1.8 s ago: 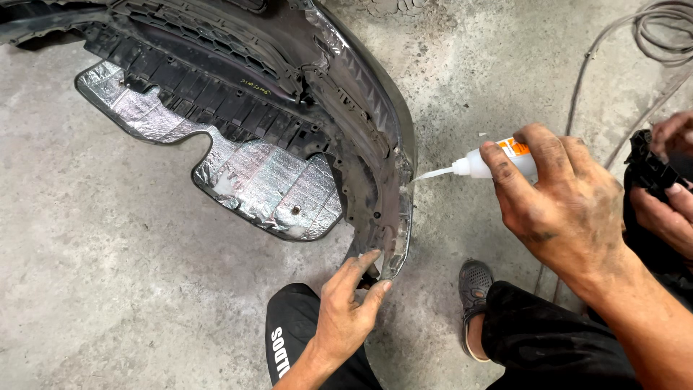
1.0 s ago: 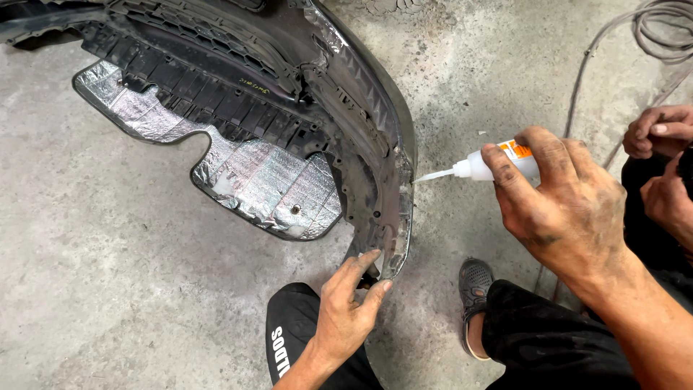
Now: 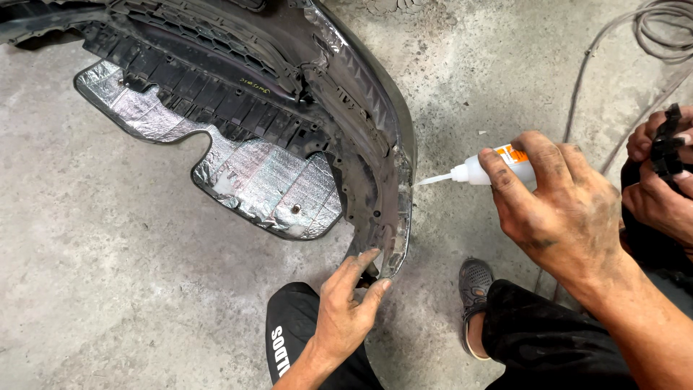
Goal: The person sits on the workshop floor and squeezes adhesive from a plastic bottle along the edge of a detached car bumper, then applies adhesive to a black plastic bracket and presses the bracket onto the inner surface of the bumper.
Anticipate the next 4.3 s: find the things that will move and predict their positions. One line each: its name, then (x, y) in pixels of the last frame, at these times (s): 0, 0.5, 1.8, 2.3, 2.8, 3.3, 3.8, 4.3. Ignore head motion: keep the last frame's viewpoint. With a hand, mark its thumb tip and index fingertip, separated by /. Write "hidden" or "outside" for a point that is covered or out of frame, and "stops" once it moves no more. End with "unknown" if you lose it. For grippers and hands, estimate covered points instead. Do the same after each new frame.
white adhesive bottle with orange label: (497, 167) (495, 170) (491, 180) (488, 185) (500, 222) (497, 217) (544, 276) (546, 277)
left hand: (389, 283)/(379, 252) (388, 283)/(378, 251) (388, 283)/(378, 251) (389, 282)/(378, 249) (387, 202)/(385, 191) (385, 184)/(383, 186) (493, 283)/(493, 279) (557, 220)/(551, 214)
right hand: (501, 175)/(481, 150) (501, 179)/(481, 155) (494, 192)/(477, 167) (484, 200)/(482, 171) (494, 238)/(493, 209) (491, 237)/(493, 206) (533, 289)/(537, 261) (539, 293)/(551, 260)

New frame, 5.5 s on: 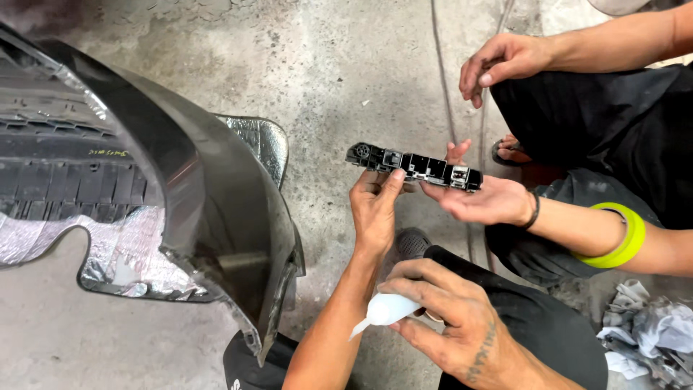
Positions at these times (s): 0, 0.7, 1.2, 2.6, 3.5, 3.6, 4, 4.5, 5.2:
white adhesive bottle with orange label: (391, 308) (448, 240) (445, 239) (336, 383) (329, 388) stops
black plastic bracket: (414, 167) (379, 243) (373, 283) outside outside outside stops
left hand: (400, 172)/(400, 167) (365, 231)/(371, 222) (365, 272)/(374, 253) outside outside/(268, 387) outside/(268, 387) outside/(266, 385) stops
right hand: (397, 331)/(386, 289) (447, 258)/(446, 226) (443, 258)/(443, 225) outside/(327, 368) outside/(305, 381) stops

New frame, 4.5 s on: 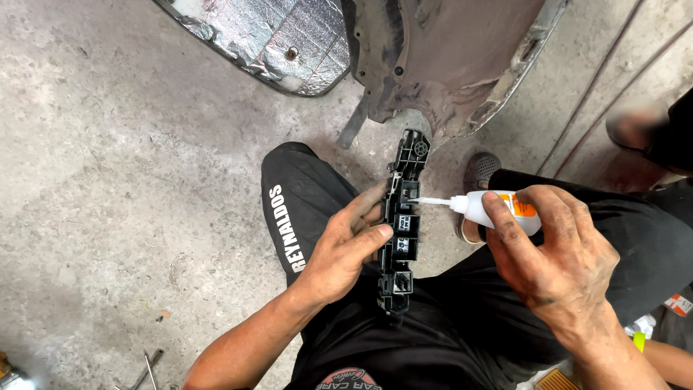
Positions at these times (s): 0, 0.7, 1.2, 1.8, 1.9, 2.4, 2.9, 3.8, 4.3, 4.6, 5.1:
left hand: (388, 230)/(393, 181) (392, 228)/(396, 180) (392, 225)/(395, 181) (391, 225)/(390, 179) (391, 223)/(389, 177) (393, 219)/(389, 176) (396, 228)/(396, 182) (397, 238)/(394, 196) (388, 236)/(385, 197) (391, 235)/(388, 198) (396, 236)/(392, 200)
right hand: (498, 224)/(486, 191) (498, 225)/(487, 191) (489, 224)/(487, 192) (498, 222)/(495, 190) (498, 221)/(494, 188) (483, 215)/(493, 182) (482, 214)/(495, 183) (493, 217)/(505, 191) (490, 221)/(500, 197) (490, 217)/(499, 195) (491, 220)/(492, 192)

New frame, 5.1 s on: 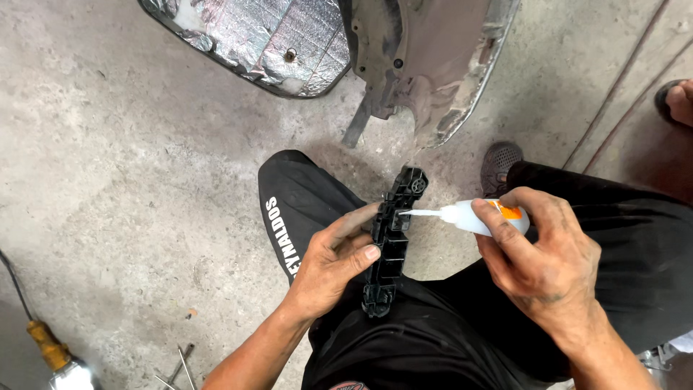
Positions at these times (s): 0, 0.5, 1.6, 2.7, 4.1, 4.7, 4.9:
white adhesive bottle with orange label: (485, 216) (492, 216) (490, 215) (485, 209) (476, 204) (466, 206) (466, 207)
black plastic bracket: (392, 242) (393, 244) (391, 245) (389, 241) (382, 236) (379, 222) (377, 220)
left hand: (380, 248)/(380, 208) (381, 252)/(384, 209) (377, 253)/(384, 210) (375, 248)/(382, 207) (366, 242)/(373, 201) (364, 231)/(369, 189) (361, 229)/(366, 188)
right hand: (482, 230)/(476, 202) (485, 230)/(480, 200) (493, 229)/(476, 199) (486, 223)/(472, 195) (475, 220)/(468, 189) (455, 224)/(462, 189) (455, 226)/(460, 191)

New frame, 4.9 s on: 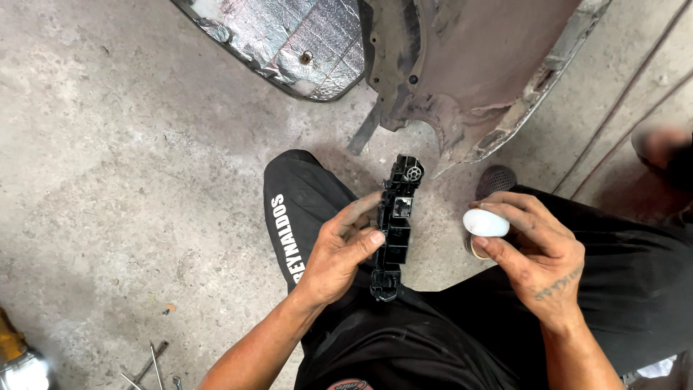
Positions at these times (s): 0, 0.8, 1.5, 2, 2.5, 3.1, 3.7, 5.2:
white adhesive bottle with orange label: (486, 223) (479, 223) (474, 224) (476, 219) (477, 218) (616, 237) (635, 222) (558, 255)
black plastic bracket: (395, 229) (373, 212) (366, 198) (363, 199) (358, 212) (419, 283) (455, 242) (446, 225)
left hand: (381, 235)/(385, 196) (360, 220)/(366, 193) (352, 206)/(357, 176) (349, 211)/(352, 173) (339, 218)/(358, 184) (399, 271)/(424, 250) (444, 253)/(453, 227) (426, 248)/(433, 209)
right hand: (474, 241)/(482, 208) (471, 240)/(475, 209) (468, 241)/(471, 209) (471, 237)/(471, 208) (472, 234)/(474, 204) (603, 252)/(613, 223) (621, 235)/(642, 207) (550, 266)/(559, 239)

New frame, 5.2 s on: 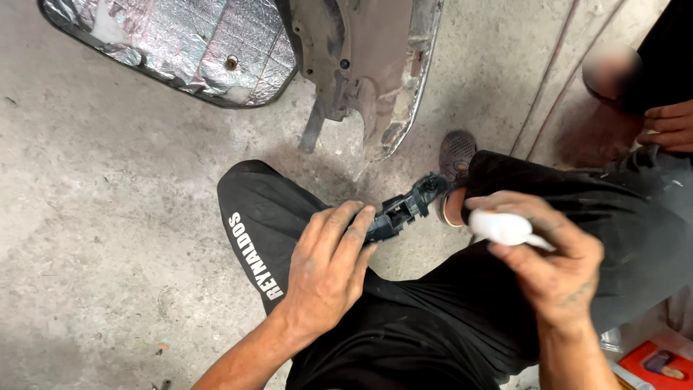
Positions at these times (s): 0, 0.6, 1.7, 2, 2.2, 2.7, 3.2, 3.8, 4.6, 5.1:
white adhesive bottle with orange label: (500, 227) (467, 226) (466, 257) (522, 213) (465, 205) (370, 218) (263, 129) (268, 101) (288, 149) (287, 122)
black plastic bracket: (388, 220) (356, 230) (332, 261) (313, 255) (290, 251) (142, 12) outside outside outside (236, 1)
left hand: (375, 247)/(369, 207) (350, 259)/(338, 219) (321, 291)/(309, 248) (305, 293)/(290, 246) (281, 293)/(259, 247) (196, 69)/(124, 23) (182, 58)/(111, 5) outside outside (239, 47)/outside
right hand: (495, 241)/(499, 211) (462, 244)/(473, 218) (465, 273)/(475, 243) (509, 228)/(525, 207) (467, 217)/(464, 192) (377, 223)/(356, 196) (242, 127)/(239, 106) (262, 93)/(269, 68) (285, 143)/(299, 134) (292, 119)/(297, 107)

